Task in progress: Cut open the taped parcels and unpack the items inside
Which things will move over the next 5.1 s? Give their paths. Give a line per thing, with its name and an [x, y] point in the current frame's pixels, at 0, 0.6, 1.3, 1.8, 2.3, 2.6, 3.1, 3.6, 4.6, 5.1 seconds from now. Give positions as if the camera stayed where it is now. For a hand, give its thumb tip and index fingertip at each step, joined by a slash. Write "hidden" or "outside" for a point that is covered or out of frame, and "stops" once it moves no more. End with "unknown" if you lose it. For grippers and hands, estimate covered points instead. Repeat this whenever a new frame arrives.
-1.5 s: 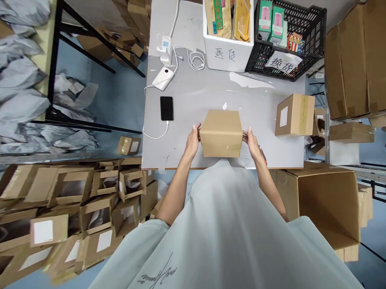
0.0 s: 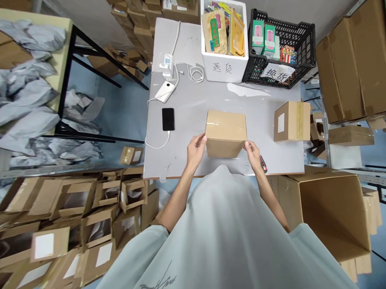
taped cardboard box: [226, 134] [221, 151] [209, 152] [213, 153] [218, 153] [218, 151] [218, 151] [219, 151] [228, 149] [224, 149]
taped cardboard box with white label: [292, 121] [292, 121] [292, 121] [292, 121] [295, 123] [294, 123] [267, 117] [260, 104] [267, 90] [267, 90]
red and black utility knife: [264, 164] [264, 164] [264, 164] [264, 164] [264, 164] [264, 164] [264, 164] [264, 164] [265, 152] [226, 149]
left hand: [206, 137]/[207, 135] [206, 152]/[202, 148] [184, 154]/[184, 147] unknown
right hand: [245, 142]/[241, 142] [243, 148]/[240, 153] [233, 150]/[233, 146] [248, 151]/[248, 150] [285, 136]/[301, 133] [280, 135]/[298, 132] [267, 137]/[277, 119] [257, 115]/[260, 98] [262, 155]/[263, 153] [224, 151]/[230, 150]

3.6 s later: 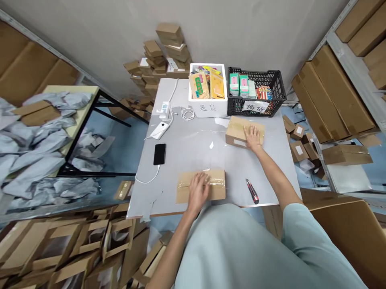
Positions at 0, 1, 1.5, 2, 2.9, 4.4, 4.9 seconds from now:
taped cardboard box: [201, 185] [213, 181] [207, 182] [206, 183] [210, 182] [217, 182] [214, 182]
taped cardboard box with white label: [245, 133] [249, 121] stops
red and black utility knife: [252, 191] [254, 180] [208, 183] [199, 184] hidden hidden hidden
left hand: [208, 182]/[209, 175] [206, 185]/[192, 170] [197, 193]/[199, 171] [199, 192]/[199, 171] [197, 191]/[197, 170] [210, 181]/[216, 168] [213, 183]/[222, 167]
right hand: [244, 143]/[244, 128] [253, 184]/[255, 181] [208, 185]/[216, 182] [199, 186]/[209, 181] unknown

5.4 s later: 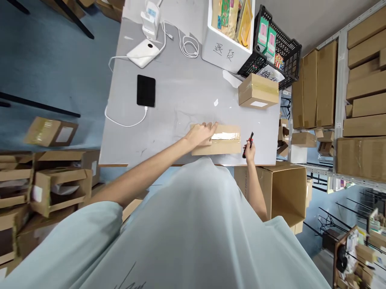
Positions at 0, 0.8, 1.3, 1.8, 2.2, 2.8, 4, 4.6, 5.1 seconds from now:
taped cardboard box: [215, 140] [218, 139] [218, 139] [214, 138] [204, 139] [232, 144] [234, 141] stops
red and black utility knife: [249, 143] [216, 139] [222, 137] [255, 134] [233, 144] [255, 145] [228, 155] [227, 154] [227, 158]
left hand: [210, 138]/[218, 122] [201, 142]/[204, 125] [201, 140]/[197, 123] [199, 140]/[192, 124] [180, 145]/[171, 128] [212, 136]/[211, 130] [221, 139]/[220, 135] stops
right hand: [246, 139]/[242, 140] [218, 141]/[215, 139] [226, 139]/[223, 139] [254, 136]/[253, 137] [231, 140]/[228, 145] [252, 144]/[251, 144] [228, 160]/[229, 150] [231, 162]/[230, 155] [228, 161]/[228, 153]

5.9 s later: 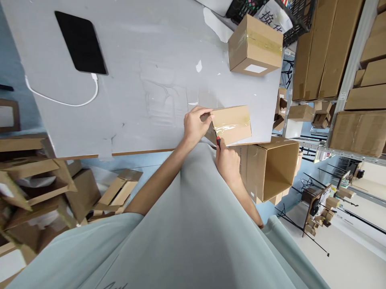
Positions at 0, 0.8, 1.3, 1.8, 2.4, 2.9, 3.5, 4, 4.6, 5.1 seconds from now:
red and black utility knife: [218, 141] [221, 148] [219, 146] [221, 147] [216, 145] [249, 132] [247, 135] [244, 133] [244, 126] [242, 143]
left hand: [211, 116]/[214, 112] [211, 116]/[213, 111] [210, 115]/[212, 110] [211, 116]/[211, 111] [212, 114]/[209, 110] [207, 109]/[203, 104] [239, 124]/[238, 123] stops
right hand: [219, 148]/[221, 139] [221, 152]/[221, 143] [220, 151]/[220, 141] [222, 152]/[221, 141] [219, 154]/[217, 145] [245, 132]/[243, 137] [246, 137]/[241, 134] [244, 135]/[240, 127] [245, 132]/[241, 133] [242, 149]/[240, 150]

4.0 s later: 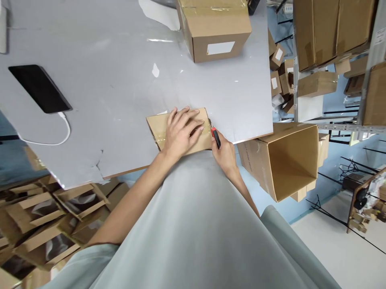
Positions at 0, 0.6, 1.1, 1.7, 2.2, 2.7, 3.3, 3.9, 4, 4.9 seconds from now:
taped cardboard box: [180, 132] [180, 131] [183, 132] [176, 135] [157, 140] [160, 133] [173, 125] [165, 126] [164, 126] [171, 126]
red and black utility knife: [215, 135] [212, 127] [217, 148] [228, 124] [213, 124] [201, 120] [178, 123] [150, 133] [150, 133] [199, 125]
left hand: [204, 128]/[204, 126] [204, 128]/[205, 126] [203, 130]/[204, 128] [181, 130]/[173, 116] [104, 146]/[101, 139] [143, 143]/[115, 132] [150, 138]/[135, 119] [149, 141]/[143, 122] [149, 142]/[143, 122] [147, 141]/[141, 125]
right hand: [214, 138]/[210, 129] [213, 135]/[212, 136] [216, 156]/[217, 156] [228, 130]/[229, 129] [211, 129]/[211, 128] [197, 125]/[196, 127] [179, 129]/[183, 127] [148, 138]/[159, 133] [147, 138]/[159, 133] [200, 128]/[204, 128]

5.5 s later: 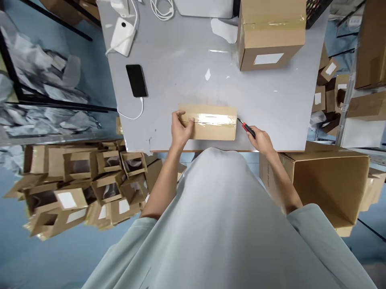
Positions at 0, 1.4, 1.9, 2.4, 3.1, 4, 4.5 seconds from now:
taped cardboard box: hidden [207, 122] [208, 121] [194, 116] [218, 127] [214, 127] [214, 130]
red and black utility knife: [248, 128] [227, 124] [274, 121] [233, 129] [248, 124] [203, 143] [203, 147]
right hand: [250, 133]/[247, 130] [236, 125]/[233, 125] [265, 124]/[266, 123] [227, 124]/[229, 128] [243, 124]/[243, 119] [203, 148]/[199, 132] [210, 164]/[208, 145]

